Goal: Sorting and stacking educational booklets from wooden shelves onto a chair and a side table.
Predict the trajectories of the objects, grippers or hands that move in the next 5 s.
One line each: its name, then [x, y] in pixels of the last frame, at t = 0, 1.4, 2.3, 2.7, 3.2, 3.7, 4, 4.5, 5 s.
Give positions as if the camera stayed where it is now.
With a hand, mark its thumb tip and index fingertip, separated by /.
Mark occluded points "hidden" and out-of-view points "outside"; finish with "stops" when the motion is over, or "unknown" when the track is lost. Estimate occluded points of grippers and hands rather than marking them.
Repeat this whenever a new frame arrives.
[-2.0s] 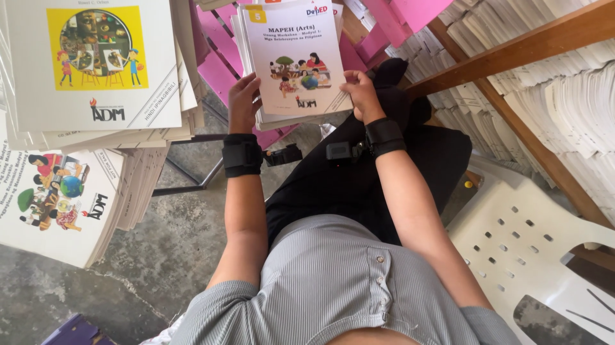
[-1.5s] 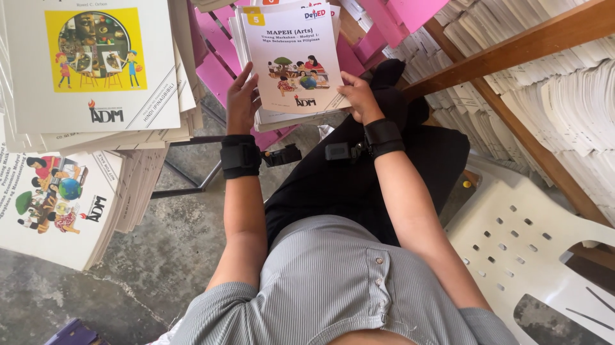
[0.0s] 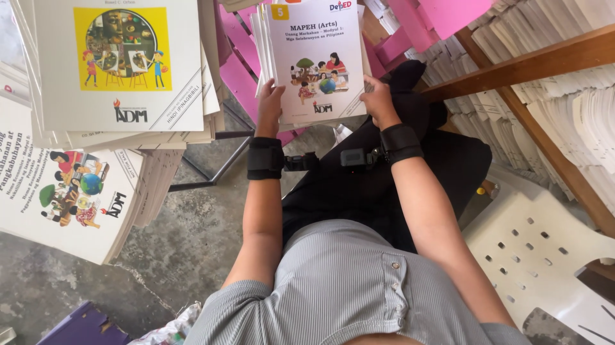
white MAPEH (Arts) Module 1 booklet: [317, 61] [325, 48] [441, 109] [512, 194] outside outside outside outside outside
left hand: [285, 85]/[273, 78] [285, 73]/[280, 63] [391, 87]/[406, 86] [470, 156]/[484, 141] [567, 281]/[583, 267] outside outside outside outside
right hand: [359, 98]/[362, 75] [360, 89]/[370, 66] [478, 160]/[476, 131] [505, 246]/[505, 224] outside outside outside outside outside

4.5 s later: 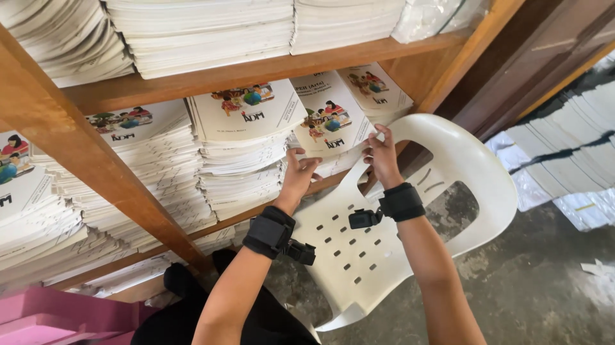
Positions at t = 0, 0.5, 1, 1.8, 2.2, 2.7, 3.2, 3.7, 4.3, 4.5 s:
white MAPEH (Arts) Module 1 booklet: [327, 113] [317, 102] [326, 79] stops
white MAPEH (Arts) Module 1 booklet: outside outside outside outside outside outside outside outside [208, 278] [251, 242]
left hand: [315, 162]/[304, 154] [313, 148]/[299, 131] [239, 215]/[238, 204] outside outside outside outside outside [185, 329]/[175, 298] [226, 288]/[207, 252]
right hand: [372, 133]/[377, 125] [338, 132]/[362, 115] [280, 186]/[270, 180] [102, 344]/outside [126, 330]/[118, 325] [137, 333]/[125, 319] outside/[118, 327] [126, 321]/[114, 334] [257, 264]/[248, 258] [299, 250]/[289, 226]

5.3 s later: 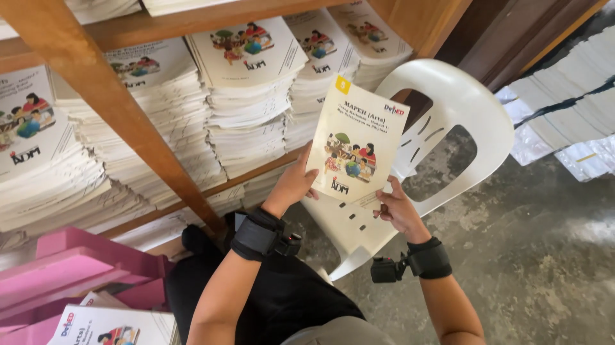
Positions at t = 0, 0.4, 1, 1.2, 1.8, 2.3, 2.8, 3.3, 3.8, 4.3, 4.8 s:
white MAPEH (Arts) Module 1 booklet: [357, 144] [343, 113] [324, 84] [321, 73] [319, 58] [321, 58] [313, 43] stops
white MAPEH (Arts) landscape module booklet: [113, 331] [113, 331] [113, 331] [113, 331] [113, 331] [113, 331] [113, 331] [113, 331] [113, 331] [113, 331] [66, 344]
left hand: [317, 169]/[313, 141] [316, 143]/[307, 124] [309, 125]/[306, 124] [304, 113]/[298, 113] [311, 100]/[307, 93] [304, 104]/[298, 93] [233, 148]/[232, 138] [77, 320]/[78, 311] outside outside outside
right hand: [380, 192]/[382, 179] [382, 141]/[380, 129] [373, 94]/[371, 89] [366, 78]/[365, 73] [362, 66]/[361, 58] [358, 68]/[359, 54] [336, 68]/[349, 54] [209, 198]/[204, 196] [100, 325]/[95, 327] [120, 290]/[118, 286] [137, 293]/[123, 284]

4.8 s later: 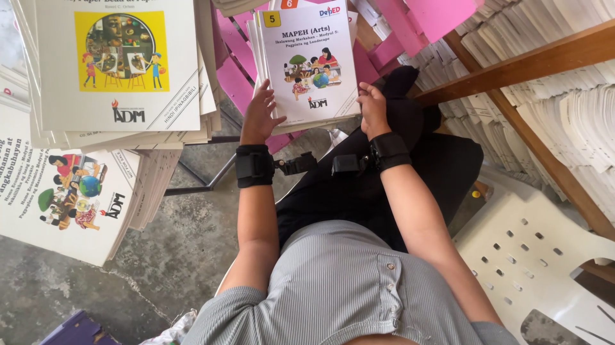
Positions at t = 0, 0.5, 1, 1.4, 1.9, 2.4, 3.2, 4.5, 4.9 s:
white MAPEH (Arts) landscape module booklet: [307, 63] [310, 58] [311, 56] [319, 53] [373, 94] [482, 144] outside outside outside
left hand: [271, 88]/[266, 79] [271, 91]/[263, 79] [283, 91]/[280, 79] [281, 78]/[265, 56] [305, 57]/[324, 75] [447, 88]/[441, 112] outside outside outside
right hand: [357, 99]/[361, 82] [353, 98]/[359, 80] [350, 90]/[357, 81] [365, 80]/[368, 69] [440, 88]/[427, 93] [538, 162]/[520, 162] outside outside outside

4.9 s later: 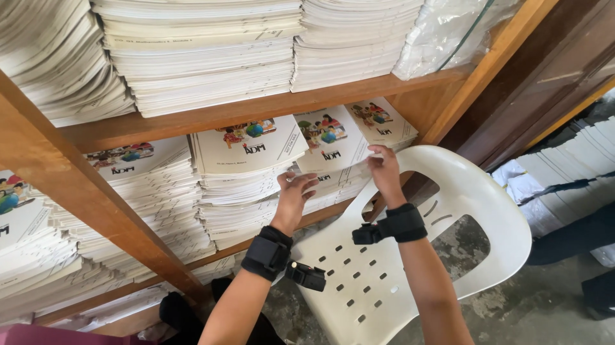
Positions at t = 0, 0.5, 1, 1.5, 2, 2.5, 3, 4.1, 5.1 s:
white MAPEH (Arts) landscape module booklet: [328, 134] [325, 129] [332, 106] stops
white Music booklet: outside outside outside outside outside outside outside outside [256, 268]
left hand: [304, 178]/[293, 172] [306, 176]/[299, 169] [263, 212]/[263, 201] [129, 314]/[127, 307] outside outside outside outside [222, 284]/[225, 279]
right hand: [369, 160]/[369, 149] [361, 148]/[359, 137] [326, 172]/[320, 154] [166, 288]/[178, 302] outside outside/[106, 343] outside outside [301, 238]/[295, 228]

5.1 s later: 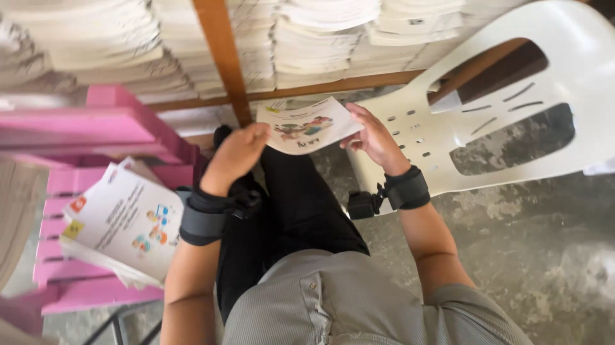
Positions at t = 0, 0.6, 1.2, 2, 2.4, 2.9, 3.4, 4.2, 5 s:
white Music booklet: [306, 126] [437, 117] [495, 104] outside outside outside outside hidden hidden
left hand: [267, 134]/[268, 133] [392, 110]/[399, 79] [421, 115]/[427, 89] [396, 58]/[395, 19] [418, 35]/[405, 12] [403, 39]/[393, 19] [311, 83]/[319, 76] [68, 255]/[68, 248] [89, 236]/[88, 234]
right hand: [354, 114]/[348, 105] [441, 160]/[448, 139] [486, 161]/[504, 139] [476, 49]/[482, 31] [477, 21]/outside [408, 56]/[414, 3] [369, 69]/[354, 58] [168, 163]/[157, 153] [163, 176]/[154, 165]

